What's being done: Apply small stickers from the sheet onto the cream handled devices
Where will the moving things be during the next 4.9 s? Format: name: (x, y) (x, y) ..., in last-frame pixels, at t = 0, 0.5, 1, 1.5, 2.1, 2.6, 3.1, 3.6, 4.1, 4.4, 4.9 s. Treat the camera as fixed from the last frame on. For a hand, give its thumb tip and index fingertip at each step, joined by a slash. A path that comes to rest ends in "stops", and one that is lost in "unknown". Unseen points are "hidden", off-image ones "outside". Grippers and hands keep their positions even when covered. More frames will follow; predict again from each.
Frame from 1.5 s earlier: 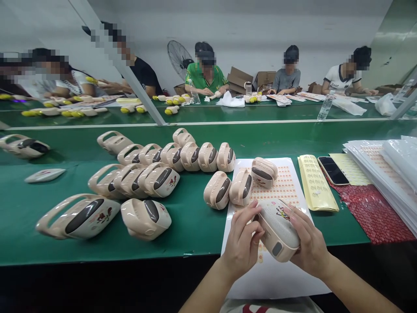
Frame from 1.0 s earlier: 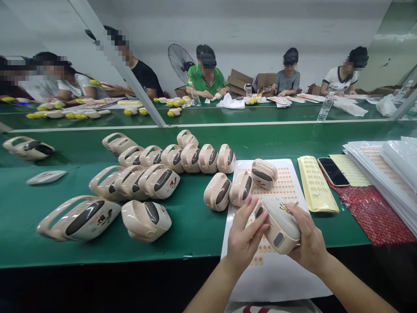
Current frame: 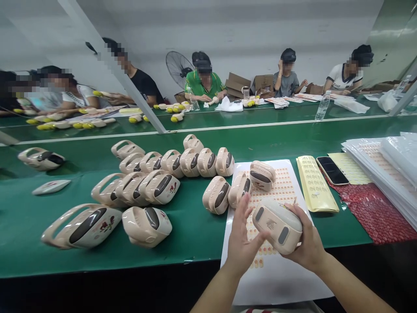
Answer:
cream handled device: (277, 226) (276, 228) (270, 220) (270, 221) (272, 223) (272, 231) (256, 235) (250, 232) (231, 229) (244, 235) (255, 239)
left hand: (267, 231)/(248, 199) (254, 210)/(260, 200) (251, 210)/(268, 205) (252, 214)/(266, 208) (253, 216)/(266, 209) (250, 224)/(266, 219) (245, 241)/(249, 225) (228, 240)/(242, 226) (213, 246)/(219, 220) (252, 252)/(230, 226) (258, 252)/(244, 237)
right hand: (276, 239)/(293, 206) (278, 240)/(290, 212) (299, 221)/(296, 224) (283, 218)/(285, 225) (285, 220)/(287, 222) (294, 228)/(293, 205) (306, 181)/(302, 177) (276, 209)/(273, 208) (264, 261)/(259, 265) (278, 232)/(282, 238) (261, 229)/(268, 236)

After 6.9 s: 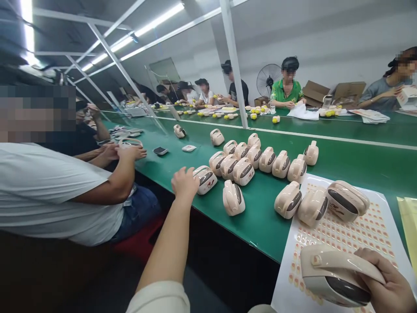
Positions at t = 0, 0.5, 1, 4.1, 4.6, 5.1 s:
cream handled device: (203, 180) (203, 184) (210, 180) (214, 180) stops
cream handled device: (311, 154) (311, 154) (311, 154) (392, 187) (317, 247) (328, 247)
left hand: (198, 175)/(195, 170) (202, 176)/(199, 174) (208, 171)/(206, 169) (304, 235)/(302, 206) (300, 231)/(314, 225) (322, 227)/(326, 223)

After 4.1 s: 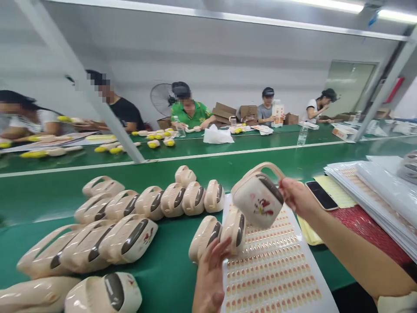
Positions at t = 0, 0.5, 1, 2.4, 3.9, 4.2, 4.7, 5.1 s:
cream handled device: (259, 197) (253, 267) (258, 263) (274, 252) (209, 308) (238, 308) (245, 306) (248, 306)
left hand: (211, 290)/(213, 244) (226, 268)/(239, 249) (242, 249)/(246, 239) (265, 237)/(261, 233) outside/(199, 287) outside/(230, 277) outside/(238, 280) outside/(244, 273)
right hand: (280, 180)/(279, 191) (314, 222)/(312, 218) (315, 220)/(314, 225) (278, 251)/(277, 256) outside (262, 307)/(266, 312) (260, 293)/(265, 308) (264, 295)/(267, 306)

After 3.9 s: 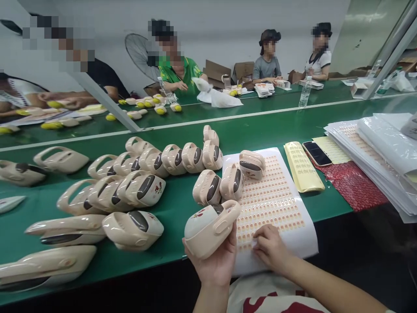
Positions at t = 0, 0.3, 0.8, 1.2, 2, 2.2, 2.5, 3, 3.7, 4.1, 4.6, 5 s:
cream handled device: (210, 229) (231, 226) (237, 226) (240, 225) (237, 224) (236, 224) (237, 224) (191, 233) (251, 237) stops
left hand: (186, 240)/(200, 215) (209, 238)/(225, 209) (216, 234)/(232, 211) (219, 232)/(237, 207) (220, 230)/(237, 205) (219, 230)/(236, 205) (216, 230)/(232, 209) (170, 249)/(187, 214) (253, 257)/(245, 221) stops
right hand: (254, 243)/(256, 250) (250, 225)/(254, 229) (251, 219)/(255, 228) (254, 220)/(255, 226) (250, 217)/(255, 225) (248, 219)/(251, 224) (260, 207)/(259, 197) (252, 246)/(244, 247) (249, 230)/(255, 232) (252, 231)/(259, 232) (250, 228)/(256, 229) (252, 227)/(257, 230)

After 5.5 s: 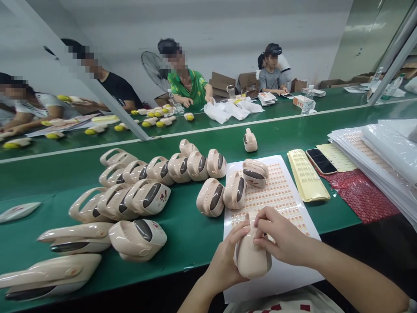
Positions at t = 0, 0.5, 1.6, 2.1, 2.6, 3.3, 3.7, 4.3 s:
cream handled device: (252, 250) (253, 250) (145, 230) hidden hidden (169, 191) stops
cream handled device: (250, 141) (250, 141) (250, 141) (250, 141) (262, 135) (269, 153) (272, 163) (272, 163)
cream handled device: (188, 147) (188, 147) (188, 147) (188, 147) (188, 147) (188, 147) (188, 147) (221, 144)
left hand: (256, 271)/(248, 231) (259, 267)/(246, 230) (114, 235)/(126, 230) unknown
right hand: (258, 239)/(258, 244) (252, 243)/(243, 222) (245, 229)/(242, 234) (253, 217)/(256, 224) (265, 136)/(270, 130) (275, 149)/(277, 150) (282, 162)/(286, 160) (277, 182)/(277, 183)

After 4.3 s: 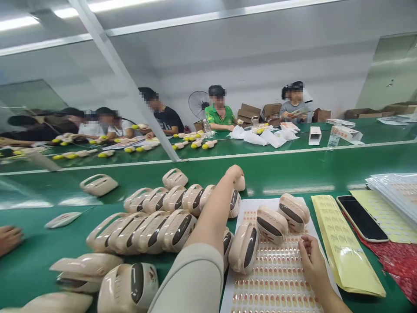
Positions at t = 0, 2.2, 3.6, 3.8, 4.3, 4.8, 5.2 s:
cream handled device: (238, 181) (272, 297) (292, 302) (292, 300) (270, 302) outside outside
left hand: (248, 169)/(246, 168) (251, 285)/(264, 268) (278, 284)/(267, 250) (279, 281)/(266, 250) (238, 287)/(253, 262) outside/(203, 274) outside/(177, 303)
right hand: (300, 241)/(300, 239) (364, 255)/(368, 259) (300, 287)/(303, 293) (304, 297)/(300, 307) (354, 242)/(357, 248) outside outside

